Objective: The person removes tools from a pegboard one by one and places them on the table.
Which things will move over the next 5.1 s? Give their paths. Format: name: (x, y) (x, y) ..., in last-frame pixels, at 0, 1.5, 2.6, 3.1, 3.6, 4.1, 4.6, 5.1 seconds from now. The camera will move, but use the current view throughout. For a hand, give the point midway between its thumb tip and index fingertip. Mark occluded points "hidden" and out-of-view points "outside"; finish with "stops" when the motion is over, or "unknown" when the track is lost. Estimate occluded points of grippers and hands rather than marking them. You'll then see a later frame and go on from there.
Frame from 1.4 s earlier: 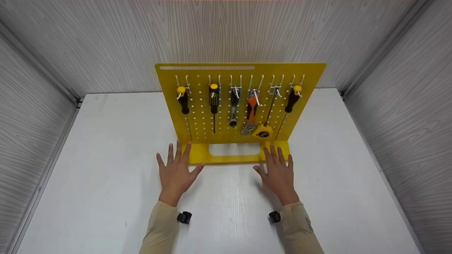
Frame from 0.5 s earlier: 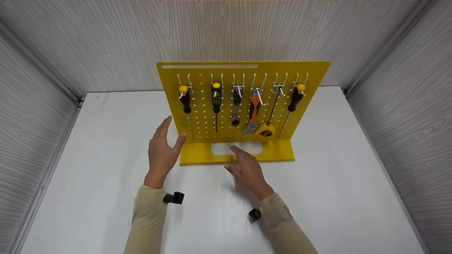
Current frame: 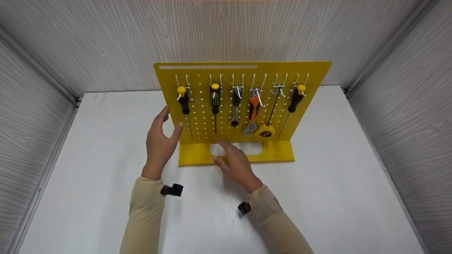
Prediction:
left hand: (173, 112) (179, 104) (183, 106) stops
right hand: (212, 145) (194, 138) (192, 135) (190, 136) (190, 141) (191, 146) stops

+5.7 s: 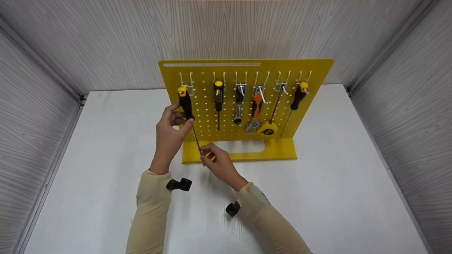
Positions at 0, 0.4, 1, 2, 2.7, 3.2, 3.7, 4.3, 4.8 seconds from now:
long screwdriver with smooth black handle and yellow cap: (190, 118) (189, 120) (190, 125) (188, 135) (187, 145) (193, 154) (196, 164) (199, 170) (202, 174)
left hand: (186, 108) (186, 110) (183, 113) (176, 125) (168, 138) (171, 150) (173, 160) (177, 169) (180, 172)
right hand: (196, 150) (196, 151) (199, 151) (212, 153) (220, 154) (227, 158) (229, 163) (233, 168) (234, 171)

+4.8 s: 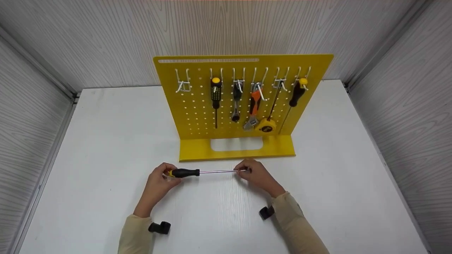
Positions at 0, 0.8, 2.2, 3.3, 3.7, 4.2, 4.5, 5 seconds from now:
left hand: (177, 171) (179, 173) (180, 171) (178, 170) (177, 166) (180, 152) (184, 143) (194, 129)
right hand: (233, 168) (234, 168) (235, 169) (240, 168) (242, 161) (241, 152) (238, 148) (230, 142)

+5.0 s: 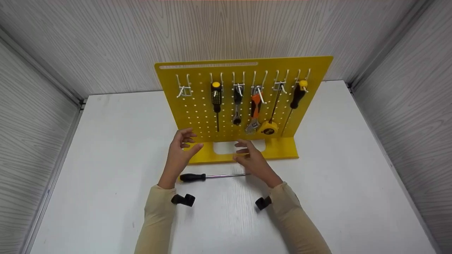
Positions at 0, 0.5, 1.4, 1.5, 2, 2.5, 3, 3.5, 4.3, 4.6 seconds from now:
screwdriver with yellow-dotted black grip: (217, 107) (217, 107) (217, 107) (217, 107) (217, 108) (218, 109) (217, 110) (216, 112) (217, 117) (218, 119)
left hand: (196, 133) (207, 114) (215, 100) (215, 100) (215, 100) (214, 100) (214, 100) (214, 102) (213, 108) (214, 110)
right hand: (232, 145) (222, 137) (215, 130) (214, 131) (215, 132) (216, 133) (215, 134) (215, 136) (217, 140) (218, 142)

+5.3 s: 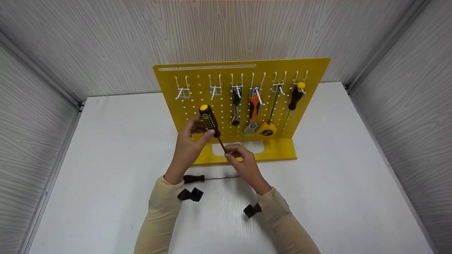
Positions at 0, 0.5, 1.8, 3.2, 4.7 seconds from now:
screwdriver with yellow-dotted black grip: (214, 130) (207, 143) (202, 176) (205, 191) (205, 193)
left hand: (208, 121) (197, 137) (185, 171) (187, 190) (185, 192)
right hand: (222, 149) (223, 155) (229, 173) (230, 186) (229, 187)

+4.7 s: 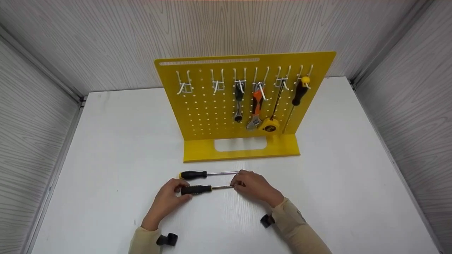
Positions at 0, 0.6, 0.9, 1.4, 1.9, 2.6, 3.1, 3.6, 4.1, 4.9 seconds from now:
left hand: (187, 187) (186, 186) (184, 183) (183, 175) (186, 163) (201, 148) (209, 130) (218, 112) (235, 100) (237, 94)
right hand: (231, 183) (233, 182) (234, 181) (245, 168) (250, 158) (249, 146) (245, 137) (241, 128) (237, 119) (235, 116)

